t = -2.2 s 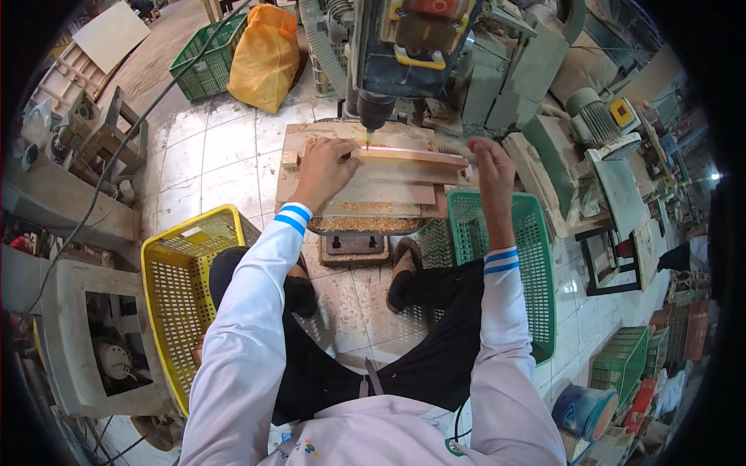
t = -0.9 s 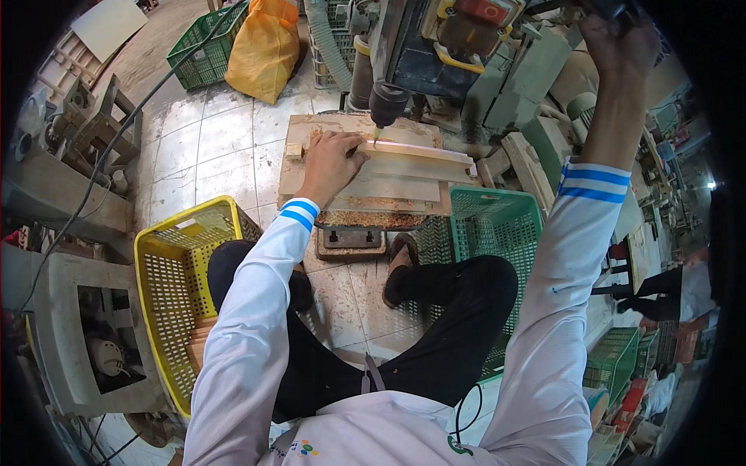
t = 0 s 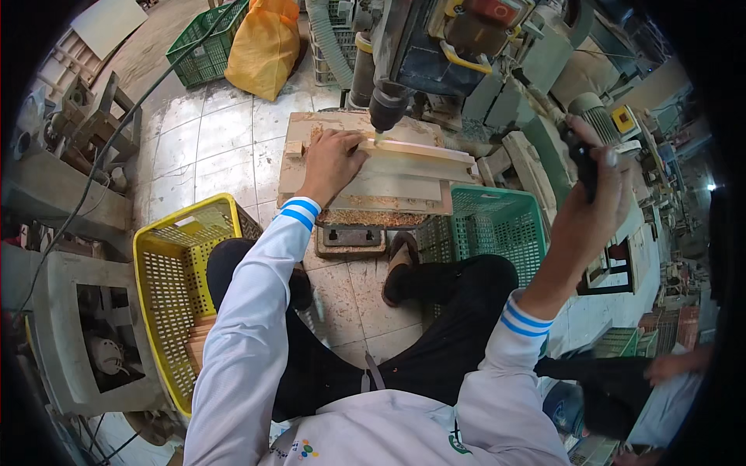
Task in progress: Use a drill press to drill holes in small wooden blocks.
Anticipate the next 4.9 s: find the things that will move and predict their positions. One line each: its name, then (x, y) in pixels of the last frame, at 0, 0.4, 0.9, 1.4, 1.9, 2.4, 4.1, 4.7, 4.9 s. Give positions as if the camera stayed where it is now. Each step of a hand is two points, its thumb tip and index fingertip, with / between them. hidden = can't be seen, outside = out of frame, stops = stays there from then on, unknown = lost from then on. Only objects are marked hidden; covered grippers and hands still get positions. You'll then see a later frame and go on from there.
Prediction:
wooden strip: (393, 149) (395, 150) (393, 150) (393, 149) (391, 148) (349, 149) (362, 146) stops
drill press feed lever with black grip: (583, 161) (533, 170) (506, 168) (559, 167) outside outside outside (606, 4) (607, 9)
left hand: (363, 155)/(362, 138) (364, 155)/(361, 137) (364, 155)/(363, 137) (364, 153)/(361, 138) (363, 157)/(363, 141) (310, 152)/(314, 133) (358, 154)/(358, 139) stops
right hand: (605, 148)/(600, 126) (550, 181)/(543, 150) (509, 183)/(512, 159) (587, 190)/(584, 151) (460, 161)/(459, 147) (418, 159)/(419, 146) unknown

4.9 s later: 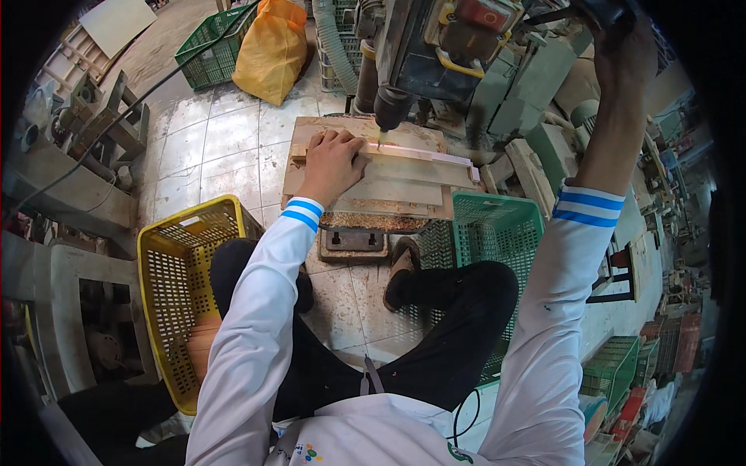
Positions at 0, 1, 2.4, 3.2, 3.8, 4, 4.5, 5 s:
wooden strip: (366, 151) (365, 150) (365, 152) (408, 237) (449, 233) (497, 254) (469, 339) (453, 343)
drill press feed lever with black grip: (604, 14) (531, 184) (594, 7) hidden hidden hidden hidden hidden
left hand: (363, 158)/(360, 144) (362, 156)/(360, 145) (363, 159)/(359, 144) (402, 229)/(412, 246) (415, 264)/(430, 236) (396, 274)/(413, 243) (347, 280)/(358, 264) (343, 277)/(351, 265)

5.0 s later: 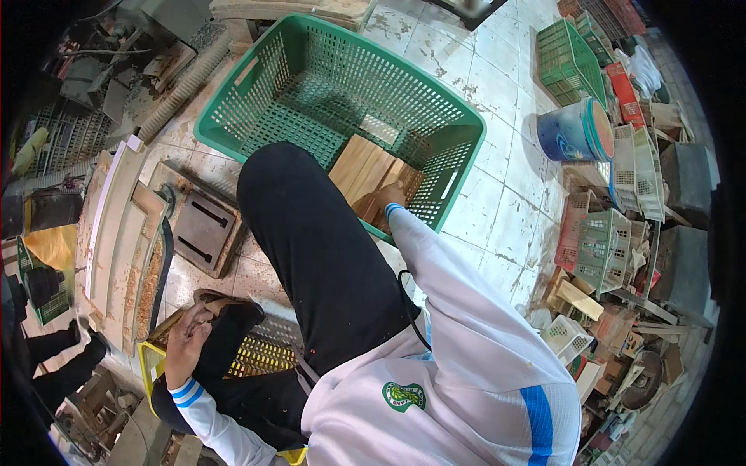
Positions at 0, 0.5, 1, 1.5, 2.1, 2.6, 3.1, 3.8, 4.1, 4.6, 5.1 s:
wooden strip: hidden hidden hidden (241, 388) (233, 396) (146, 438) (124, 355) (135, 349) stops
left hand: (203, 327)/(200, 306) (209, 333)/(210, 321) (182, 442)/(178, 432) (239, 373)/(240, 372) (223, 378)/(227, 378) outside/(137, 462) (96, 383)/(95, 364) stops
right hand: (374, 191)/(397, 187) (378, 174)/(388, 171) (292, 46)/(290, 51) (209, 94)/(221, 94) (210, 94)/(218, 93) (134, 143)/(139, 141) (157, 349)/(121, 337) (131, 196)/(132, 152) (118, 212)/(116, 176) (121, 232)/(118, 202) (125, 236)/(108, 198)

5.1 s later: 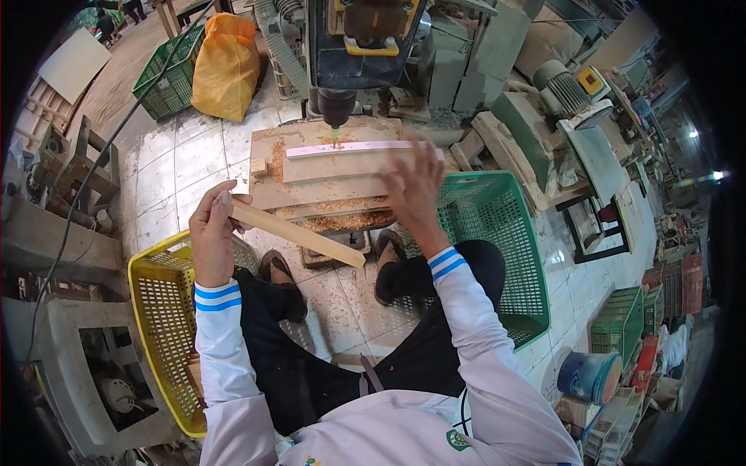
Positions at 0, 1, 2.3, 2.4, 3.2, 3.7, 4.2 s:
wooden strip: (296, 233) (280, 226) (260, 310) (267, 295) (343, 162) (349, 152) (364, 150)
left hand: (223, 193)/(237, 182) (207, 191)/(221, 180) (234, 241)/(253, 240) (230, 225)/(249, 226) (296, 178)/(294, 160) (317, 162)/(311, 145) (326, 163)/(324, 146)
right hand: (381, 181)/(396, 151) (350, 179)/(377, 150) (271, 200)/(279, 181) (289, 203)/(285, 195) (402, 166)/(400, 154) (421, 156)/(418, 141) (473, 137)/(469, 130)

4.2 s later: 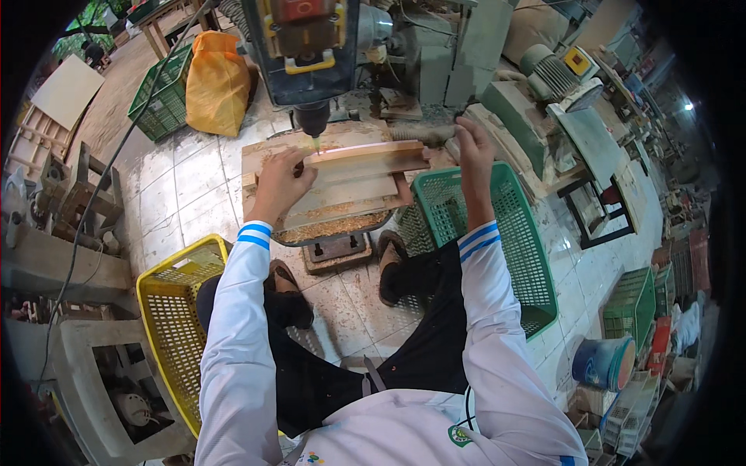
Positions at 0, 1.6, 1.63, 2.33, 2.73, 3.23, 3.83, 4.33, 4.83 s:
wooden strip: (350, 155) (342, 156) (342, 157) (342, 157) (342, 157) (342, 156) (341, 156) (341, 156) (319, 161)
drill press feed lever with black grip: hidden outside outside (559, 13) (519, 120) (464, 147) (459, 145) outside outside
left hand: (314, 171)/(311, 155) (312, 170)/(311, 154) (313, 169)/(311, 154) (313, 170)/(311, 155) (311, 169)/(312, 153) (313, 169)/(311, 155) (312, 168)/(311, 154) (312, 170)/(310, 153) (282, 176)/(280, 163)

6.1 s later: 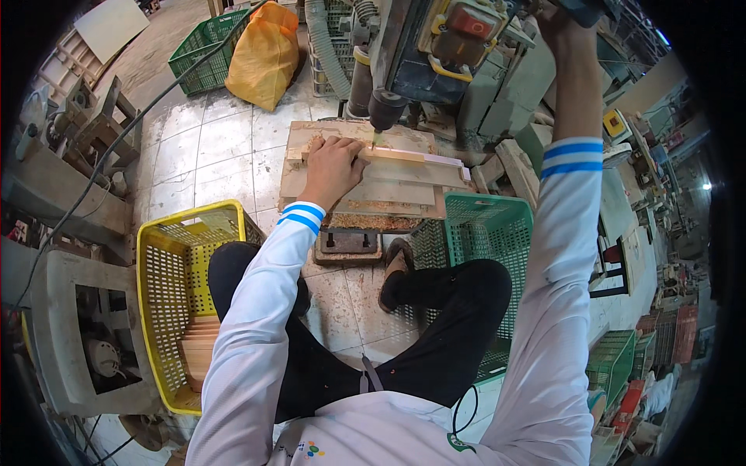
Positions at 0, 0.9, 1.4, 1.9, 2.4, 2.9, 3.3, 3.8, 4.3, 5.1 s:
wooden strip: (356, 155) (356, 152) (356, 152) (358, 153) (359, 152) (390, 190) (405, 242) (457, 237) (513, 311) (451, 332)
drill press feed lever with black grip: (580, 9) (612, 73) (539, 173) (482, 171) (613, 50) hidden hidden hidden hidden hidden
left hand: (364, 161)/(361, 144) (361, 161)/(359, 147) (362, 163)/(360, 146) (361, 162)/(360, 146) (361, 162)/(358, 147) (380, 202)/(371, 205) (399, 232)/(417, 245) (420, 291)/(426, 249) (326, 272)/(331, 252) (333, 279)/(337, 260)
right hand: outside (649, 99)/(613, 54) (565, 170)/(541, 150) (490, 183)/(489, 159) (637, 216)/(629, 150) (504, 195)/(496, 182) (472, 208)/(461, 204) (448, 247)/(448, 241) (519, 306)/(511, 310) (449, 325)/(467, 332)

